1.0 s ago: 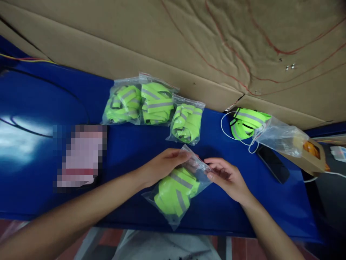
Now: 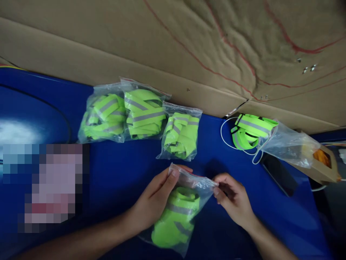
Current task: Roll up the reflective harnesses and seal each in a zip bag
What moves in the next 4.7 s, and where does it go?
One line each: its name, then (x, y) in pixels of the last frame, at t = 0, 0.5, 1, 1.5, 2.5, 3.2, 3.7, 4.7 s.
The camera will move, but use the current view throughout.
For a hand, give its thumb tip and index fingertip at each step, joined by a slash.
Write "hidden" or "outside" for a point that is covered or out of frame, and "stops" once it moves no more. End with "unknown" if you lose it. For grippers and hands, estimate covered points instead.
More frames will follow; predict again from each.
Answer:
zip bag with rolled neon harness: (178, 212) (177, 204) (177, 209) (181, 209) (179, 207) (177, 219) (188, 208) (209, 146)
left hand: (181, 168)/(189, 174) (176, 164)/(186, 168) (179, 172)/(189, 171) (183, 181)/(192, 174) (179, 181)/(182, 182) (190, 192)/(192, 193) (187, 192)/(195, 181) unknown
right hand: (214, 187)/(214, 189) (206, 180)/(208, 182) (203, 184)/(204, 183) (204, 186)/(205, 186) (199, 191)/(200, 190) (198, 194)/(197, 196) (200, 191)/(200, 195) (213, 169)/(205, 167)

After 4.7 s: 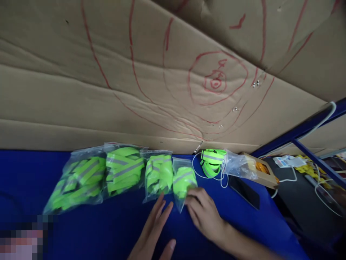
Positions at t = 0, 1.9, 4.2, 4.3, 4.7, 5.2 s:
zip bag with rolled neon harness: (184, 182) (191, 178) stops
neon reflective harness with black buckles: (213, 162) (176, 224) (178, 236) (182, 241) (171, 226) (164, 208)
right hand: (191, 203)/(184, 203) (190, 220)/(185, 207) (204, 255)/(178, 249) unknown

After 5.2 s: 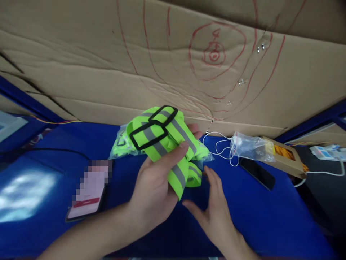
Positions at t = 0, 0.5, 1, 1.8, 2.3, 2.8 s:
neon reflective harness with black buckles: (169, 148) (175, 161) (174, 157) (197, 177) (198, 182) (211, 193)
left hand: (191, 142)/(188, 126) (159, 123)/(165, 104) (160, 122)/(180, 114) (209, 156)/(208, 154) outside/(203, 230) (190, 244)/(191, 214)
right hand: (187, 205)/(204, 171) (219, 192)/(213, 192) (218, 192)/(210, 180) (199, 196)/(197, 195) (217, 179)/(209, 190) (251, 191)/(255, 203)

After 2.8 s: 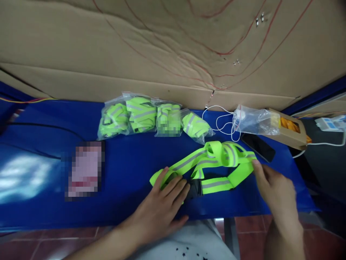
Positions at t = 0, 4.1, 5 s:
neon reflective harness with black buckles: (210, 168) (217, 174) (203, 171)
left hand: (190, 212)/(190, 187) (164, 197)/(182, 183) (196, 169)/(193, 144)
right hand: (252, 165)/(253, 175) (265, 168)/(259, 146) (206, 159)/(197, 139)

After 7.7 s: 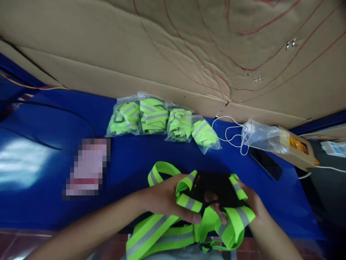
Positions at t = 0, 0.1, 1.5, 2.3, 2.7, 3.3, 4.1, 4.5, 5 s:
neon reflective harness with black buckles: (197, 209) (197, 211) (197, 201) (199, 210) (197, 200) (192, 204) (201, 201) (199, 194) (191, 200)
left hand: (203, 226)/(206, 207) (206, 225)/(207, 210) (207, 191)/(207, 181) (215, 191)/(214, 172) (210, 189)/(210, 174) unknown
right hand: (257, 224)/(213, 200) (252, 235)/(212, 198) (199, 189)/(187, 173) (200, 184)/(192, 155) (194, 154)/(212, 167) (186, 176)/(181, 153) (197, 151)/(194, 150) (201, 154)/(200, 143) (193, 168)/(185, 154)

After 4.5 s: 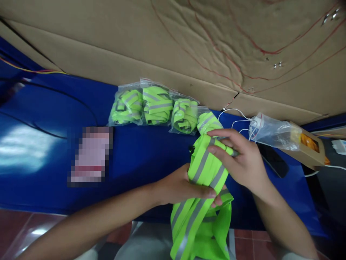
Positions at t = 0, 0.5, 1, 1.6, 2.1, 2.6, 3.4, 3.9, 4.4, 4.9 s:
neon reflective harness with black buckles: (205, 189) (197, 194) (207, 188) (201, 185) (202, 188) (203, 173) (194, 186) (217, 163) (221, 153) (202, 175)
left hand: (222, 196)/(223, 189) (216, 189)/(220, 186) (216, 199)/(229, 199) (213, 191)/(221, 194) (202, 198)/(223, 186) (214, 190)/(221, 192) (208, 195)/(213, 183) (216, 191)/(216, 186) (207, 187)/(208, 131) unknown
right hand: (210, 148)/(208, 136) (200, 163)/(191, 147) (201, 156)/(202, 149) (197, 172)/(192, 146) (190, 172)/(190, 149) (207, 152)/(211, 144) (189, 169)/(188, 146) (212, 146)/(212, 139) (227, 158)/(223, 140) (210, 171)/(195, 176)

